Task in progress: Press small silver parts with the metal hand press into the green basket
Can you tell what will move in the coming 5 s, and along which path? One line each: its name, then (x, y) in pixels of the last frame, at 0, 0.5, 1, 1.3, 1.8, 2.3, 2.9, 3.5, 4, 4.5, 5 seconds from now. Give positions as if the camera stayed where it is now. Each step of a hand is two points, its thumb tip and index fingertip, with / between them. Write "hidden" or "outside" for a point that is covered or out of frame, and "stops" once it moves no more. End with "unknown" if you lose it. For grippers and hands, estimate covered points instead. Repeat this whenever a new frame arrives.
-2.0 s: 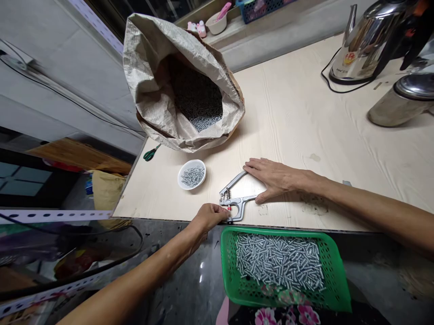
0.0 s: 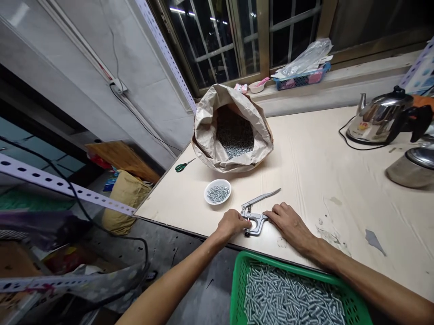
metal hand press: (258, 216) (265, 208) (265, 209) (264, 208) (264, 207) (271, 202) (271, 202) (264, 205) (266, 205) (266, 210) (266, 216)
small silver part: hidden hidden hidden hidden (214, 184) (231, 190) (221, 200) (255, 213) (255, 214) (256, 221) (258, 230)
left hand: (250, 224)/(245, 229) (252, 253)/(253, 256) (215, 188)/(216, 193) (215, 190)/(217, 191) (215, 185)/(217, 188) (231, 190)/(233, 189) (222, 199)/(223, 201) (256, 210)/(255, 213) (258, 212)/(252, 219) (260, 221)/(250, 225) (265, 230)/(255, 235)
right hand: (272, 217)/(263, 215) (279, 209)/(272, 207) (278, 210)/(271, 207) (277, 210)/(271, 207) (276, 210)/(270, 206) (232, 190)/(229, 196) (224, 189)/(222, 186) (277, 205)/(277, 210) (279, 207)/(278, 212) (278, 210)/(277, 215) (283, 226)/(267, 193)

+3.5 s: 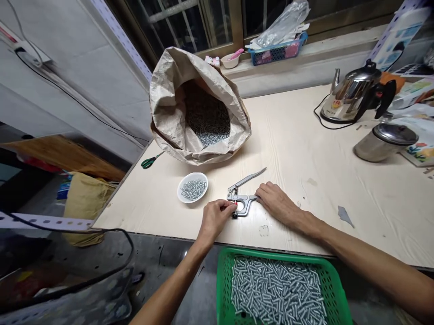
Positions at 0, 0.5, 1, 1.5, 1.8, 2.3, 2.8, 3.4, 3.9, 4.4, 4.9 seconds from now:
metal hand press: (245, 198) (246, 197) (246, 203) (247, 209) (249, 210) (254, 213) (255, 205) (239, 209) (236, 207) (235, 204) (244, 199)
small silver part: (236, 207) (235, 207) (237, 215) (239, 225) (240, 225) hidden hidden (228, 217) (226, 215) hidden hidden
left hand: (236, 204)/(236, 207) (238, 205)/(234, 213) (241, 214)/(231, 221) (247, 224)/(236, 231) (247, 224)/(237, 233) (257, 217)/(254, 194) (254, 208)/(252, 204) (230, 215)/(224, 225) (229, 213)/(224, 224) (222, 206)/(217, 216) (225, 220)/(224, 229)
right hand: (258, 196)/(258, 200) (260, 197)/(259, 202) (259, 200)/(259, 206) (264, 215)/(247, 184) (263, 214)/(255, 192) (263, 217)/(257, 198) (259, 208)/(260, 204) (250, 214)/(244, 202) (249, 212)/(240, 205) (248, 209)/(240, 203) (257, 195)/(250, 195)

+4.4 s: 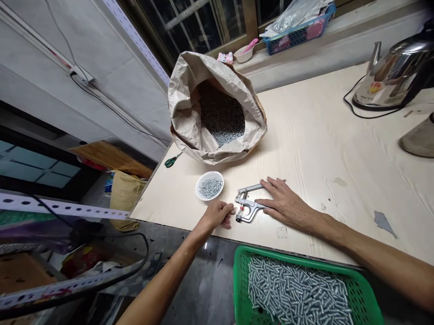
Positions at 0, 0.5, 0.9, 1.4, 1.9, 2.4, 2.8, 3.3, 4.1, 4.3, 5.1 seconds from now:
metal hand press: (251, 203) (261, 198) (261, 197) (260, 197) (258, 197) (259, 199) (259, 199) (260, 202) (261, 207) stops
small silver part: hidden hidden hidden hidden (244, 206) (245, 208) (250, 210) (253, 215) (255, 220) (259, 227) (255, 221)
left hand: (238, 205)/(234, 214) (241, 219)/(240, 228) (208, 189)/(207, 191) (208, 187)/(208, 189) (247, 207)/(244, 209) (248, 207)/(242, 206) (253, 210)/(249, 213) (258, 214)/(252, 217) (258, 219)/(255, 221) (260, 228)/(261, 232) (260, 219)/(254, 223)
right hand: (265, 209)/(256, 203) (274, 195)/(267, 194) (275, 194)/(268, 195) (275, 194)/(268, 195) (275, 197)/(271, 199) (275, 196)/(273, 199) (274, 197)/(272, 200) (275, 198)/(274, 204) (269, 181)/(267, 183) (271, 180)/(269, 183) (274, 209)/(271, 203)

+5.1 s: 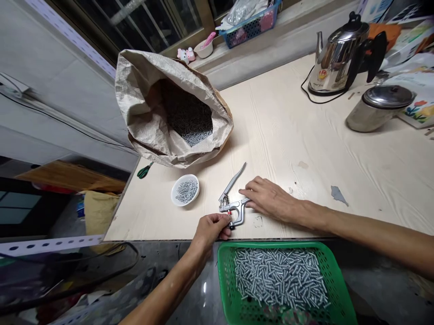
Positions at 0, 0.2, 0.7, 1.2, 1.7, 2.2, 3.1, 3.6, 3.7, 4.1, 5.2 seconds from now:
metal hand press: (237, 202) (237, 203) (238, 205) (239, 205) (248, 204) (243, 203) (230, 204) stops
small silver part: (231, 218) (231, 219) (231, 221) (232, 223) hidden hidden (222, 215) hidden hidden hidden hidden
left hand: (235, 215)/(231, 220) (235, 217)/(231, 222) (237, 220)/(234, 224) (237, 221)/(235, 225) (249, 211)/(248, 193) (243, 206)/(242, 194) (223, 215)/(218, 221) (208, 226)/(210, 220) (186, 197)/(190, 198) (190, 182)/(190, 187) (204, 217)/(211, 216)
right hand: (246, 203)/(244, 197) (249, 201)/(247, 203) (250, 204)/(249, 203) (256, 206)/(243, 181) (257, 211)/(252, 196) (250, 209)/(247, 196) (242, 204)/(244, 205) stops

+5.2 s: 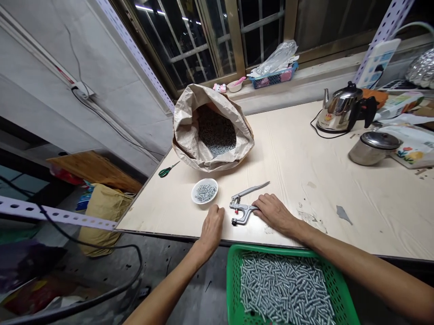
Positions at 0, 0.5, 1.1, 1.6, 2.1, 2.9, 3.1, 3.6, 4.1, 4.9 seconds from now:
metal hand press: (245, 207) (245, 207) (244, 208) (247, 217) (248, 216) (250, 215) (251, 214) (254, 213) (260, 211) (244, 211)
small silver part: hidden (227, 211) (235, 219) (237, 229) (239, 229) (240, 228) (241, 228) hidden hidden (236, 223)
left hand: (220, 216)/(224, 218) (228, 211)/(228, 214) (237, 217)/(235, 222) (241, 229)/(234, 234) (247, 230)/(234, 234) (249, 229)/(236, 233) (249, 229)/(236, 234) (254, 221)/(250, 203) (260, 216)/(258, 217) (233, 221)/(229, 225)
right hand: (255, 209)/(256, 208) (255, 208)/(258, 210) (256, 209)/(258, 213) (254, 217)/(259, 218) (255, 217)/(260, 217) (264, 223)/(254, 192) (266, 222)/(257, 194) (266, 221)/(264, 207) (265, 215)/(268, 216) (257, 210)/(257, 213)

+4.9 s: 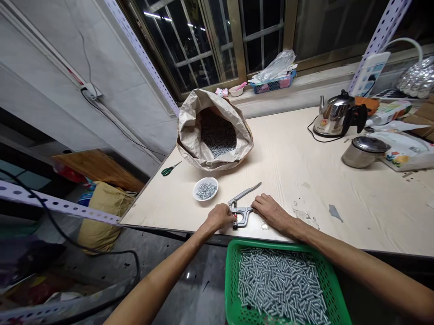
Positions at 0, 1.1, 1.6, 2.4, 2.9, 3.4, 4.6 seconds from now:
metal hand press: (243, 209) (248, 204) (249, 203) (248, 203) (249, 202) (248, 204) (256, 210)
small silver part: hidden hidden (210, 188) (217, 200) (239, 210) (239, 215) hidden
left hand: (232, 218)/(228, 221) (211, 186)/(213, 189) (212, 189)/(211, 189) (219, 200)/(218, 201) (240, 208)/(238, 212) (241, 213)/(236, 220) (259, 218)/(256, 201)
right hand: (254, 208)/(255, 211) (259, 204)/(257, 206) (256, 202)/(254, 201) (210, 180)/(206, 175) (259, 204)/(260, 207) (260, 205)/(260, 210) (265, 219)/(263, 204)

